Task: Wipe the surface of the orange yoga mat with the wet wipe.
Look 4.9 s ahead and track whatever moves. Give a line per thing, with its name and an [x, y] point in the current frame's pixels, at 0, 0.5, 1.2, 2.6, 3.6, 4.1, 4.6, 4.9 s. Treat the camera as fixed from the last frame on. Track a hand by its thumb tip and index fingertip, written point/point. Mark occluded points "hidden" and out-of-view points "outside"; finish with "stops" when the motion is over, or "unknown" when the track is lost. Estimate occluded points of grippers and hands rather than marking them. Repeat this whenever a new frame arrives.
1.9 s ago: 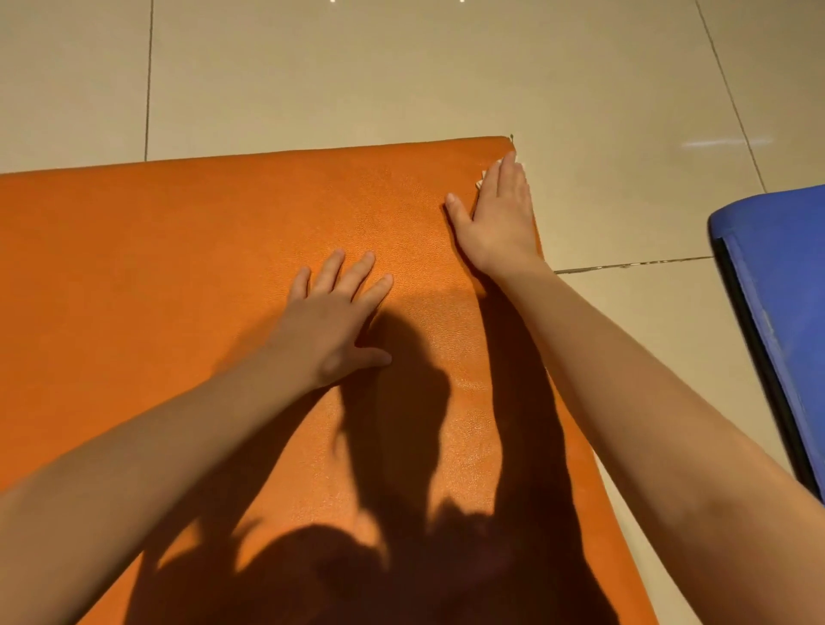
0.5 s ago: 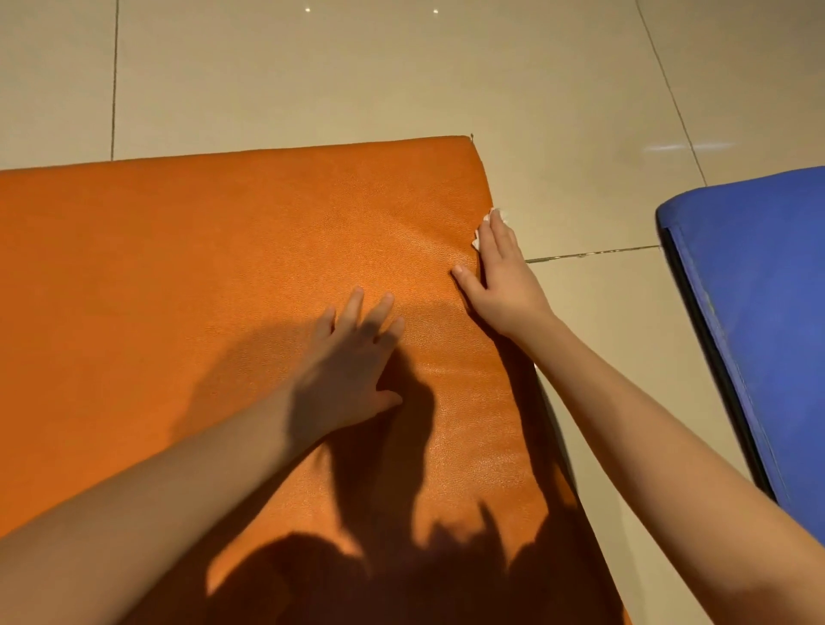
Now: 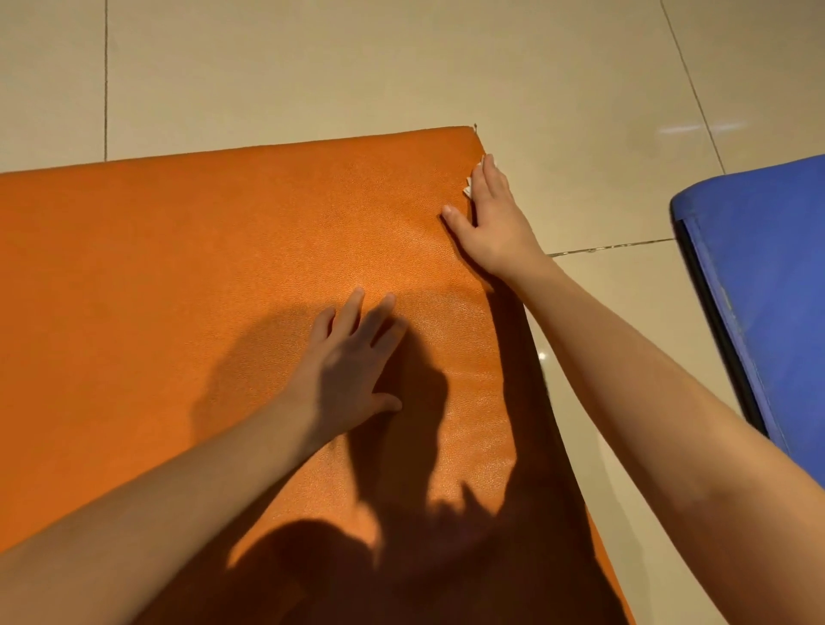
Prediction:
orange yoga mat: [226, 335] [226, 335] [226, 335] [226, 335] [147, 386] outside outside outside
white wet wipe: [476, 180] [495, 248] [531, 383] outside outside outside hidden hidden
left hand: [405, 398]/[405, 309] [404, 396]/[403, 307] [446, 512]/[445, 421] [463, 609]/[455, 512] outside/[359, 618] outside unknown
right hand: [445, 204]/[482, 160] [462, 284]/[498, 230] [496, 419]/[533, 358] outside outside outside unknown

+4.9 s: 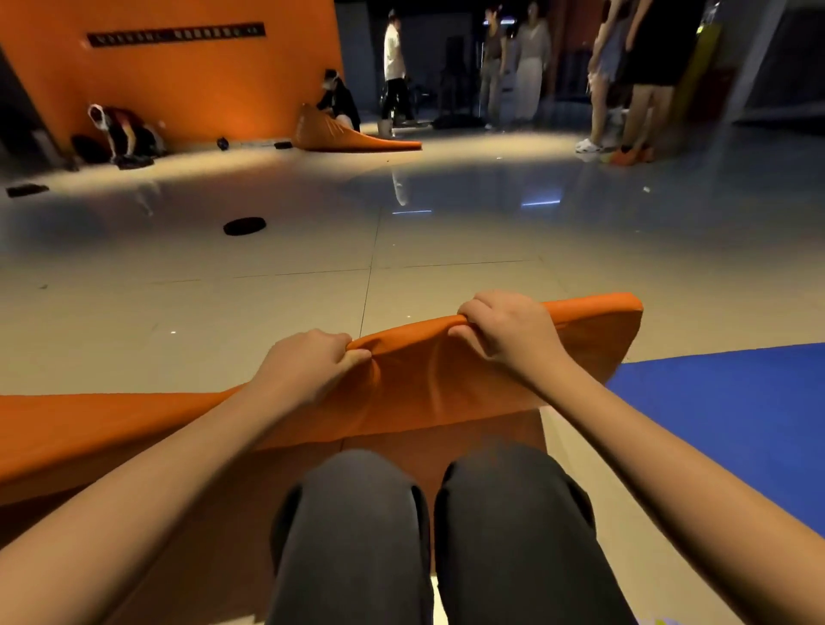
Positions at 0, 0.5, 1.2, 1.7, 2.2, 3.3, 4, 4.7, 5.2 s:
orange yoga mat: [277, 412] [353, 385] [363, 343] [350, 351] [370, 384] [366, 381] [374, 384] [408, 406] [434, 405]
white wet wipe: hidden hidden [469, 247] [467, 326] [468, 414] [465, 414] [496, 417] [509, 489] [508, 485]
left hand: [370, 346]/[344, 358] [454, 265]/[411, 278] [413, 203]/[394, 210] [427, 333]/[424, 312] [431, 460]/[427, 420] [398, 443]/[396, 422] [419, 435]/[408, 432] [435, 474]/[416, 483] [483, 492]/[479, 475]
right hand: [452, 321]/[471, 322] [552, 251]/[557, 248] [455, 269]/[456, 253] [462, 338]/[462, 337] [467, 438]/[462, 431] [464, 447]/[461, 425] [490, 445]/[491, 423] [508, 487]/[499, 480] [509, 485]/[501, 474]

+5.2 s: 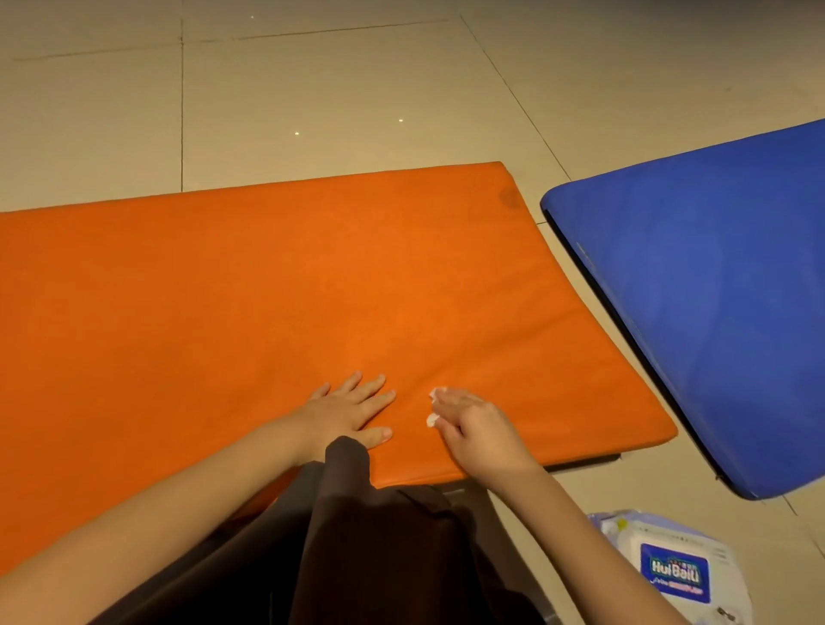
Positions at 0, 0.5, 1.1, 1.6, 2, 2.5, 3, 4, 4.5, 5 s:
white wet wipe: [437, 406] [461, 416] [481, 414] [511, 396] [519, 389] [527, 399] [559, 389] [584, 380] [563, 365] [564, 346]
left hand: [401, 432]/[394, 389] [404, 429]/[395, 389] [432, 429]/[422, 386] [420, 426]/[424, 382] [455, 425]/[456, 376] [466, 422]/[458, 375] [477, 422]/[465, 376] [468, 421]/[470, 375] [474, 424]/[472, 377] [471, 398]/[470, 356]
right hand: [438, 410]/[426, 389] [451, 434]/[451, 398] [468, 452]/[465, 401] [505, 409]/[505, 376] [505, 408]/[510, 376] [516, 432]/[522, 384] [536, 407]/[554, 374] [559, 383]/[584, 362] [544, 378]/[565, 345] [540, 355]/[565, 332]

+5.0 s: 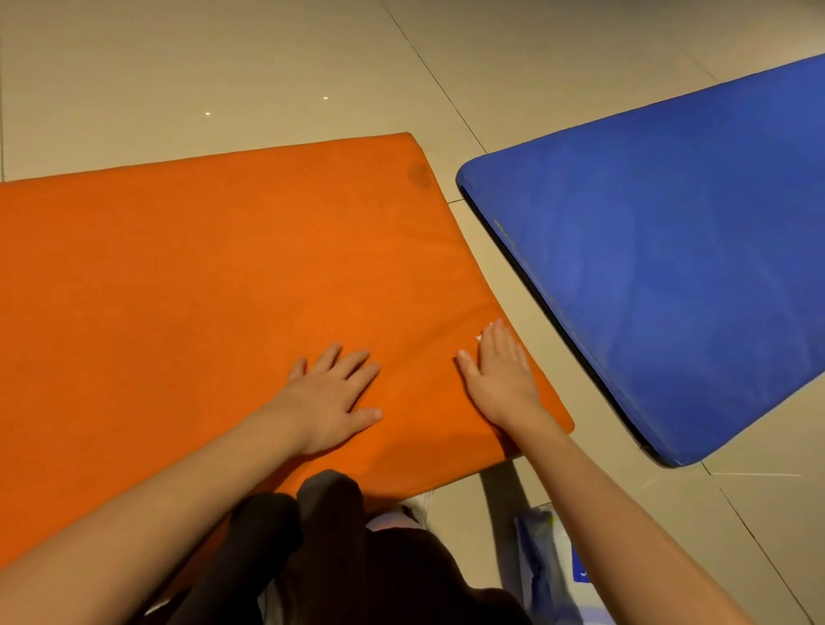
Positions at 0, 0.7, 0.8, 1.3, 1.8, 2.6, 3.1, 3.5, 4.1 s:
white wet wipe: [485, 335] [491, 317] [482, 319] [459, 321] [471, 289] [455, 267] [445, 266] [444, 250] [427, 221]
left hand: [383, 409]/[382, 358] [383, 409]/[381, 357] [383, 409]/[382, 358] [373, 379]/[372, 331] [374, 376]/[371, 334] [365, 353]/[359, 313] [364, 351]/[360, 316] [357, 331]/[354, 301] [346, 322]/[347, 298]
right hand: [459, 349]/[486, 320] [470, 328]/[497, 301] [456, 333]/[483, 303] [442, 340]/[462, 304] [454, 300]/[476, 273] [438, 275]/[461, 250] [424, 300]/[438, 269] [423, 285]/[443, 252] [394, 258]/[420, 224]

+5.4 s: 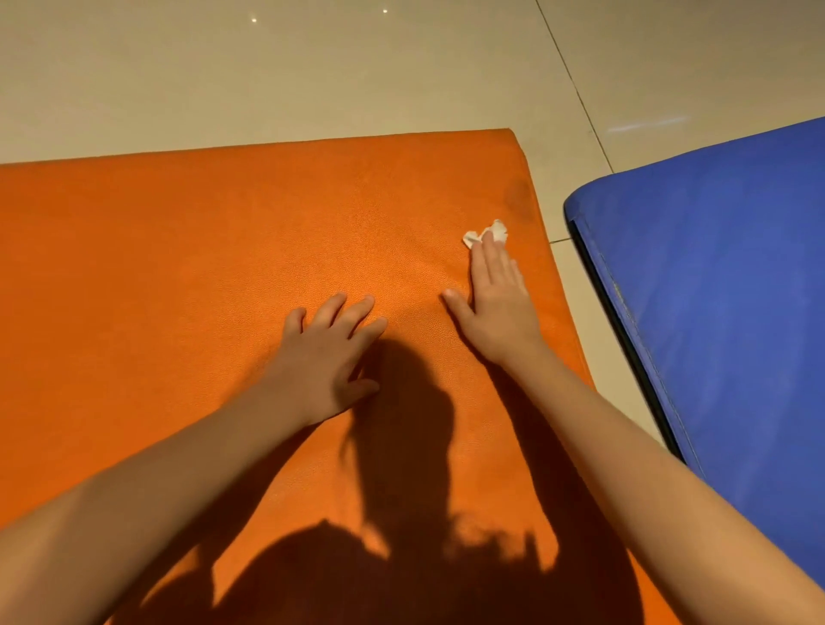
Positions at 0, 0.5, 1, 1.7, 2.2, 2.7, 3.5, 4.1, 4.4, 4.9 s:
white wet wipe: [486, 236] [516, 205] [511, 166] [496, 136] [446, 125] [439, 152] [471, 192] [438, 250] [455, 257] [455, 306]
left hand: [382, 380]/[388, 308] [376, 338]/[377, 263] [373, 314]/[371, 234] [373, 316]/[372, 236] [377, 315]/[375, 237] [377, 315]/[376, 237] [376, 325]/[373, 260] [365, 363]/[356, 298] [381, 348]/[368, 282] [377, 406]/[358, 333]
right hand: [446, 285]/[480, 237] [486, 246]/[514, 201] [464, 199]/[502, 163] [463, 171]/[492, 131] [409, 166]/[439, 125] [430, 199]/[438, 151] [445, 236]/[469, 194] [419, 303]/[433, 255] [418, 312]/[448, 263] [436, 359]/[454, 303]

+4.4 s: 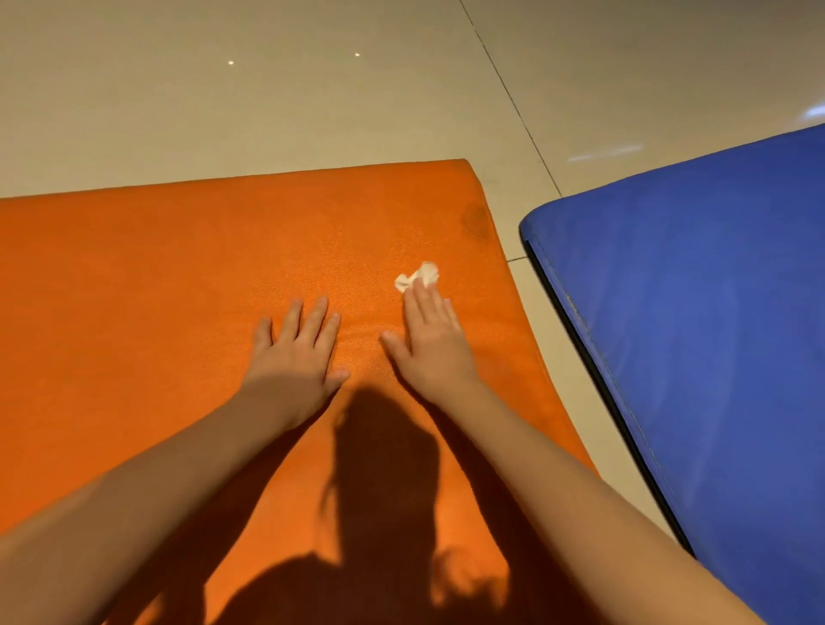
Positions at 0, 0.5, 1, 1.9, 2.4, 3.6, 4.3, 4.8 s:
white wet wipe: [418, 277] [419, 322] [454, 367] [421, 486] [434, 521] [384, 595] [328, 549] [354, 480]
left hand: [351, 365]/[337, 303] [348, 421]/[328, 351] [358, 486]/[333, 412] [324, 586]/[328, 498] [314, 591]/[324, 505] [235, 603]/[240, 514] outside/[245, 516] outside/[242, 519]
right hand: [385, 329]/[412, 282] [403, 372]/[419, 320] [412, 417]/[447, 366] [419, 507]/[426, 504] [443, 527]/[451, 522] [400, 600]/[400, 584] [341, 560]/[342, 548] [373, 497]/[366, 493]

